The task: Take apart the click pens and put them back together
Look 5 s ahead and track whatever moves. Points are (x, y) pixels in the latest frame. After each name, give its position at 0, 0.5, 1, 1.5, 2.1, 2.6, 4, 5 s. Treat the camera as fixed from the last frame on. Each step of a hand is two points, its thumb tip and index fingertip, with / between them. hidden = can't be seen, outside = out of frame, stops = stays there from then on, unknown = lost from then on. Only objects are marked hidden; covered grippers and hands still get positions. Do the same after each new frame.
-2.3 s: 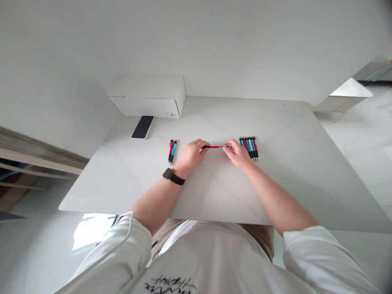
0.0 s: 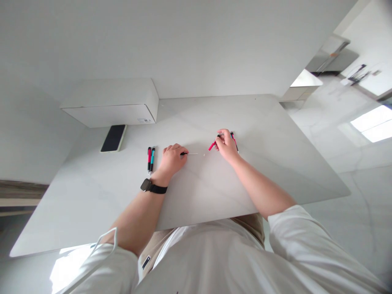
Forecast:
red pen barrel with clicker: (214, 145) (207, 146) (203, 158) stops
left hand: (185, 155)/(188, 154) (184, 154)/(188, 153) (189, 152)/(192, 151) (187, 152)/(190, 148) (187, 153)/(189, 152) (185, 150)/(186, 150) (184, 148)/(185, 147) (190, 153)/(190, 148)
right hand: (217, 138)/(216, 133) (206, 149)/(205, 146) (205, 149)/(203, 144) (206, 146)/(205, 145) (211, 140)/(212, 138) (202, 144)/(202, 143) (195, 144)/(194, 145) (190, 149)/(193, 153)

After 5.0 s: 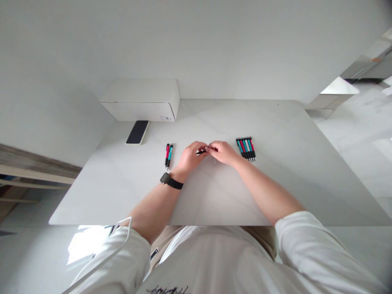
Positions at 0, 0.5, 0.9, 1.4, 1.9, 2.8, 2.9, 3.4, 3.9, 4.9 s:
black pen grip section: (202, 152) (209, 144) (207, 143) (207, 143) (210, 139) (210, 140) (210, 140) (206, 151) stops
small silver pen tip: (198, 154) (203, 144) (201, 143) (201, 143) hidden hidden hidden (197, 154) stops
left hand: (207, 154)/(207, 149) (202, 147)/(203, 146) (200, 145)/(201, 149) (200, 144)/(201, 149) (198, 145)/(196, 153) (198, 152)/(192, 157) (198, 151)/(192, 157) (190, 139)/(191, 147) (190, 142)/(193, 137) (215, 168)/(207, 175)
right hand: (207, 149)/(209, 154) (214, 140)/(215, 148) (213, 141)/(213, 145) (213, 142)/(212, 145) (214, 141)/(214, 140) (215, 140)/(214, 140) (215, 141)/(214, 140) (209, 148)/(207, 149) (207, 150)/(203, 151) (219, 174)/(223, 177)

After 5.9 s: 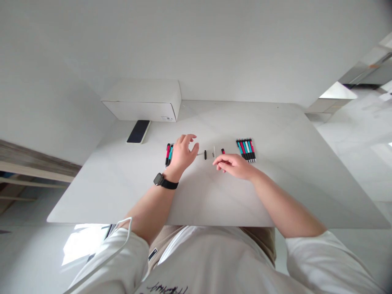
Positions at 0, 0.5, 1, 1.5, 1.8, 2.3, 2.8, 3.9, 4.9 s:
black pen grip section: (205, 154) (204, 154) (213, 148) (214, 150) (214, 151) (214, 150) (213, 149) (214, 150) (207, 146)
small silver pen tip: (198, 154) (201, 150) (203, 146) (209, 150) (209, 150) (209, 149) (208, 149) (209, 149) hidden
left hand: (198, 145)/(198, 140) (197, 149)/(199, 149) (203, 148)/(203, 146) (208, 151)/(208, 150) (209, 151)/(208, 151) (209, 151)/(208, 151) (208, 150)/(208, 150) (208, 151)/(208, 150) (204, 149)/(207, 146)
right hand: (220, 165)/(215, 166) (209, 152)/(204, 154) (217, 149)/(213, 148) (219, 152)/(216, 150) (218, 152)/(216, 151) (218, 153)/(217, 149) (219, 152)/(218, 150) (219, 152)/(217, 150) (214, 155)/(214, 155)

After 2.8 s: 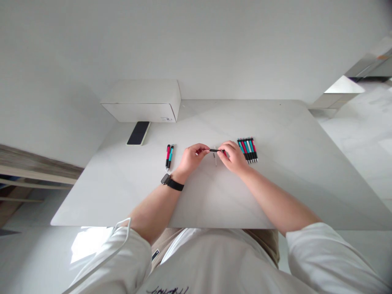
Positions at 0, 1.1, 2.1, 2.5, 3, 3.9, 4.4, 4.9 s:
black pen grip section: (214, 150) (214, 150) (207, 146) (210, 150) (211, 150) (203, 143) (205, 146) (210, 150)
thin white ink refill: (216, 158) (216, 158) (216, 158) (216, 158) (216, 158) (207, 162) (220, 145) (228, 142)
small metal pen spring: (214, 155) (214, 155) (216, 150) (216, 148) (216, 148) hidden hidden hidden
left hand: (209, 151)/(209, 151) (209, 152)/(209, 151) (204, 150)/(208, 147) (207, 152)/(210, 151) (208, 153)/(211, 151) (201, 147)/(203, 144) (203, 149)/(205, 146) (208, 153)/(210, 151)
right hand: (220, 153)/(218, 151) (219, 153)/(218, 151) (215, 156)/(214, 155) (219, 147)/(219, 147) (217, 148)/(216, 149) (212, 162)/(213, 164) (225, 147)/(221, 148) (228, 144)/(229, 143)

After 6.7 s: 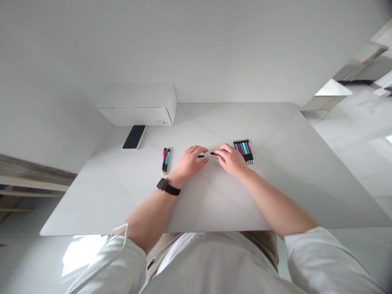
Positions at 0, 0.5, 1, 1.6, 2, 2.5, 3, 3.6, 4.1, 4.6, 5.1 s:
red pen barrel with clicker: (216, 154) (213, 154) (206, 144) (212, 150) (213, 152) (213, 150) (221, 147) (226, 146) (223, 150) (220, 153) (218, 156)
thin white ink refill: (210, 157) (210, 157) (210, 157) (210, 157) (210, 157) (210, 157) (210, 157) (208, 146) (210, 149) (211, 153) hidden
tiny white click mechanism piece: (217, 160) (217, 159) (217, 157) (221, 147) (221, 147) hidden hidden hidden hidden hidden hidden
left hand: (207, 159)/(208, 153) (206, 159)/(207, 157) (201, 153)/(202, 151) (204, 157)/(206, 155) (205, 157)/(206, 156) (205, 156)/(207, 155) (206, 160)/(207, 153) (198, 152)/(199, 150) (200, 153)/(202, 152) (203, 156)/(205, 154) (206, 157)/(207, 156)
right hand: (220, 156)/(213, 153) (218, 154)/(216, 146) (218, 159)/(217, 159) (223, 147)/(224, 147) (223, 147)/(222, 147) (221, 149)/(220, 144) (223, 147)/(221, 147) (225, 147)/(222, 146) (222, 151)/(219, 148) (220, 154)/(215, 152) (218, 157)/(213, 154)

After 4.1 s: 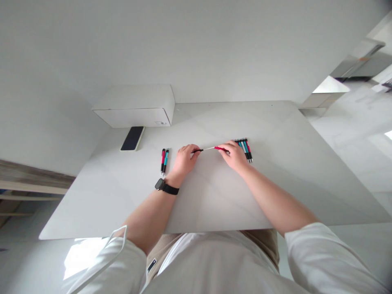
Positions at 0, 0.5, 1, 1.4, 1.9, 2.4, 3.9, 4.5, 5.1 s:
red pen barrel with clicker: (221, 149) (218, 153) (216, 155) (215, 156) (215, 156) (215, 154) (214, 155) (213, 159) (220, 147)
black pen grip section: (198, 150) (202, 153) (203, 154) (203, 155) (203, 156) (206, 155) (205, 155) (204, 156) (213, 157)
small silver pen tip: hidden hidden hidden hidden hidden hidden (199, 155) (198, 154) (209, 162)
left hand: (198, 153)/(200, 152) (201, 156)/(203, 154) (204, 156)/(206, 156) (204, 157)/(206, 157) (204, 158)/(206, 159) (203, 154)/(202, 157) (203, 156)/(203, 156) (202, 156)/(203, 156) (208, 161)/(206, 168)
right hand: (220, 151)/(217, 148) (218, 154)/(213, 152) (216, 156)/(211, 154) (216, 157)/(211, 155) (215, 157)/(212, 155) (216, 155)/(213, 155) (215, 155)/(213, 155) (216, 154)/(215, 155) (224, 144)/(222, 143)

